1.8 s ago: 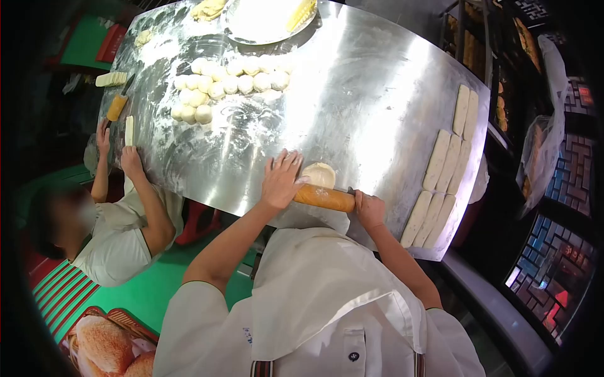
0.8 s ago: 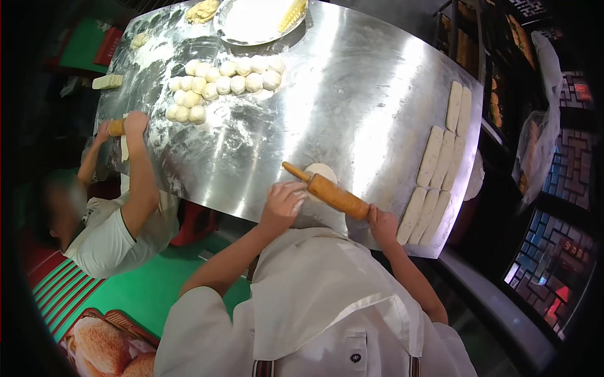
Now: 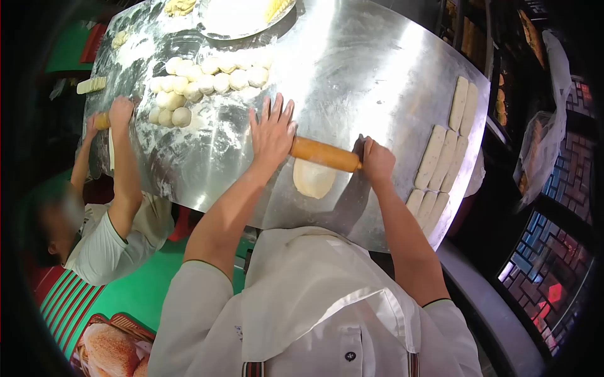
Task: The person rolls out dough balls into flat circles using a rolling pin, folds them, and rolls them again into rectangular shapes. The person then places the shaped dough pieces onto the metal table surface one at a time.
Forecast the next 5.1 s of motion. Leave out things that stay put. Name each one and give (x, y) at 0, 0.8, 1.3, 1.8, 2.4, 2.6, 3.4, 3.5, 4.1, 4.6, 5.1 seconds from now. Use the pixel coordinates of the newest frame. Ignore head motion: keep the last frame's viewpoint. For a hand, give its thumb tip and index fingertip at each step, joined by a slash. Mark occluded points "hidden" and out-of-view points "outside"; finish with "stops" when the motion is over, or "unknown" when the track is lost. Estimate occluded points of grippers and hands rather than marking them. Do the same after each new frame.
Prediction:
wooden rolling pin: (325, 155) (337, 196) (367, 169) (366, 168) (343, 191) (311, 204) (320, 203) (320, 205) (347, 187) (349, 183) (335, 198)
flattened dough piece: (314, 173) (229, 138) (323, 166) (208, 114) (316, 185) (316, 185) (327, 175) (315, 179) (209, 180) (212, 129) (312, 190)
left hand: (292, 125)/(290, 101) (212, 144)/(204, 143) (305, 172)/(303, 169) (197, 135)/(193, 137) (297, 211)/(299, 202) (277, 188)/(274, 188) (318, 166)/(313, 160) (301, 173)/(295, 170) (213, 207)/(210, 203) (227, 152)/(222, 145) (292, 213)/(292, 205)
right hand: (367, 139)/(368, 152) (366, 206)/(368, 213) (383, 192)/(374, 205) (384, 194)/(372, 208) (379, 205)/(378, 214) (349, 208)/(350, 216) (351, 200)/(354, 207) (355, 204)/(358, 211) (373, 202)/(373, 206) (374, 199)/(372, 201) (370, 210)/(370, 219)

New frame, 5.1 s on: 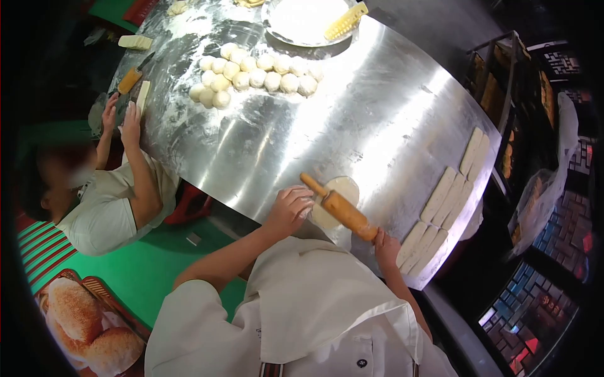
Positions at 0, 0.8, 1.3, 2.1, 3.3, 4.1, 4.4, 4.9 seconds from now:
wooden rolling pin: (348, 215) (340, 202) (365, 207) (385, 184) (385, 175) stops
flattened dough piece: (336, 200) (347, 188) (295, 133) (320, 171) (320, 171) (263, 132) (249, 103) (295, 121)
left hand: (311, 217)/(315, 210) (349, 170)/(346, 167) (270, 134)/(264, 133) (292, 148)/(293, 144) (275, 114)/(273, 112) (245, 130)/(236, 128) (250, 119)/(243, 118) (274, 119)/(272, 116)
right hand: (378, 231)/(376, 241) (372, 208)/(371, 213) (387, 227)/(386, 232) (378, 215)/(379, 221) (373, 206)/(377, 214) stops

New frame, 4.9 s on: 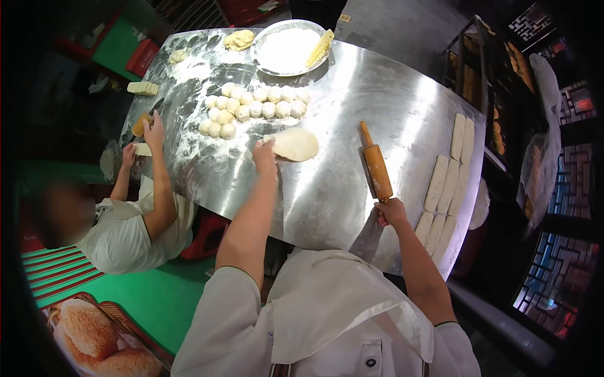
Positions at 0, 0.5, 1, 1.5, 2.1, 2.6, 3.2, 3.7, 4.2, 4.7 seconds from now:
wooden rolling pin: (377, 172) (377, 172) (354, 221) (360, 160) (348, 222) (365, 210) (343, 210) (348, 147) (336, 203) (342, 145)
flattened dough piece: (293, 144) (298, 151) (341, 203) (341, 203) (338, 203) (260, 144) (338, 174) stops
left hand: (273, 140)/(271, 139) (310, 174)/(306, 165) (315, 200)/(317, 190) (340, 127)/(328, 138) (326, 180)/(324, 174) (259, 148)/(256, 143) (316, 188)/(315, 186) (318, 118)/(313, 128) (306, 186)/(302, 192) (312, 121)/(305, 128)
right hand: (375, 205)/(381, 215) (380, 200)/(383, 215) (390, 228)/(390, 239) (395, 147)/(397, 159) (380, 219)/(382, 227) (393, 223)/(388, 236) (373, 217)/(374, 227) (383, 128)/(386, 142) (366, 200)/(369, 209) (373, 127)/(377, 139)

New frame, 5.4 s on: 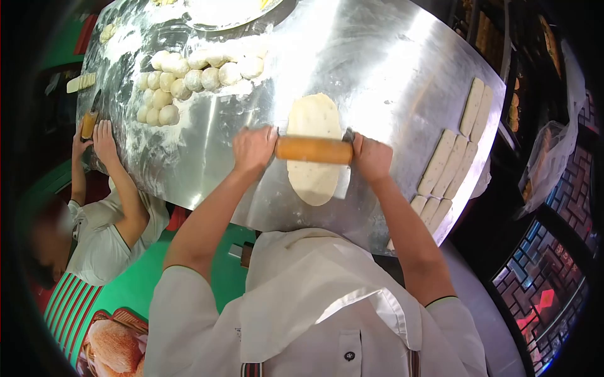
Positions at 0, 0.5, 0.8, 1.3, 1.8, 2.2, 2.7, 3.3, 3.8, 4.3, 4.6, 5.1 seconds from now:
wooden rolling pin: (313, 150) (318, 158) (317, 213) (390, 155) (388, 155) (388, 156) (388, 157) (388, 156) (388, 157) (387, 157) stops
flattened dough piece: (314, 149) (314, 149) (314, 149) (314, 146) (316, 170) (313, 170) (314, 164) (322, 167) (324, 177) (323, 178) (315, 183) (288, 193)
left hand: (276, 130)/(268, 138) (278, 144)/(274, 147) (282, 203)/(277, 207) (312, 96)/(309, 89) (312, 192)/(315, 188) (310, 214)/(312, 209) (312, 172)/(311, 166) (321, 185)/(329, 165) (315, 191)/(324, 185) (345, 180)/(351, 161) (309, 197)/(303, 186) (299, 189)/(284, 168)
right hand: (356, 135)/(361, 148) (357, 146)/(362, 157) (353, 207)/(356, 213) (391, 187)/(382, 200) stops

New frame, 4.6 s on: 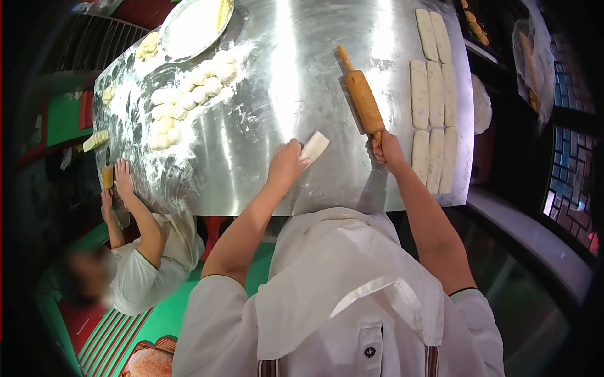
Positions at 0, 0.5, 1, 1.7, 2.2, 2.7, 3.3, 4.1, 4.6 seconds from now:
wooden rolling pin: (363, 102) (361, 103) (288, 178) (290, 178) (284, 143) (293, 173) (290, 159) (299, 194) (283, 119)
flattened dough piece: (311, 151) (287, 164) (281, 156) stops
left hand: (306, 161)/(297, 151) (292, 153)/(271, 137) (253, 176)/(251, 173) (257, 176)/(257, 180) (242, 131)/(243, 141) (256, 171)/(256, 180) (251, 156)/(252, 164) (263, 197)/(263, 203) (225, 116)/(227, 121)
right hand: (382, 131)/(377, 145) (380, 131)/(375, 145) (323, 160)/(332, 168) (322, 158)/(329, 164) (315, 111)/(325, 122) (326, 150)/(335, 159) (320, 131)/(328, 137) (331, 174)/(339, 179) (324, 99)/(333, 113)

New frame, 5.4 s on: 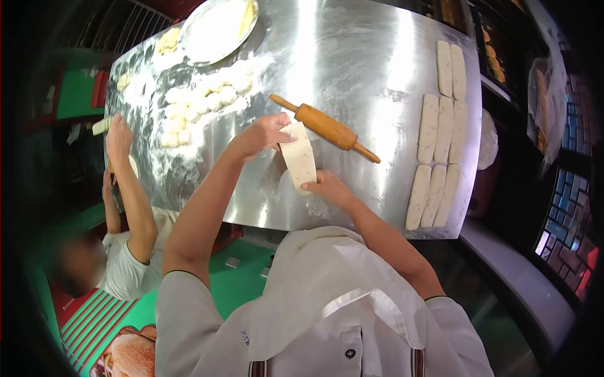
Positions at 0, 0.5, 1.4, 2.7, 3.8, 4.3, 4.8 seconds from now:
wooden rolling pin: (326, 127) (326, 127) (326, 127) (322, 127) (350, 133) stops
flattened dough piece: (299, 158) (414, 91) (430, 64) stops
round dough ball: (213, 101) hidden hidden hidden (213, 101) (214, 134) (195, 136)
left hand: (296, 135)/(293, 132) (413, 60)/(407, 58) (426, 39)/(420, 29) (352, 190)/(357, 179) (217, 112)/(208, 96) (215, 143)/(208, 128) (199, 140)/(197, 129)
right hand: (303, 187)/(302, 181) (424, 117)/(415, 119) (440, 92)/(438, 92) (360, 159)/(363, 145) (362, 170)/(372, 177) stops

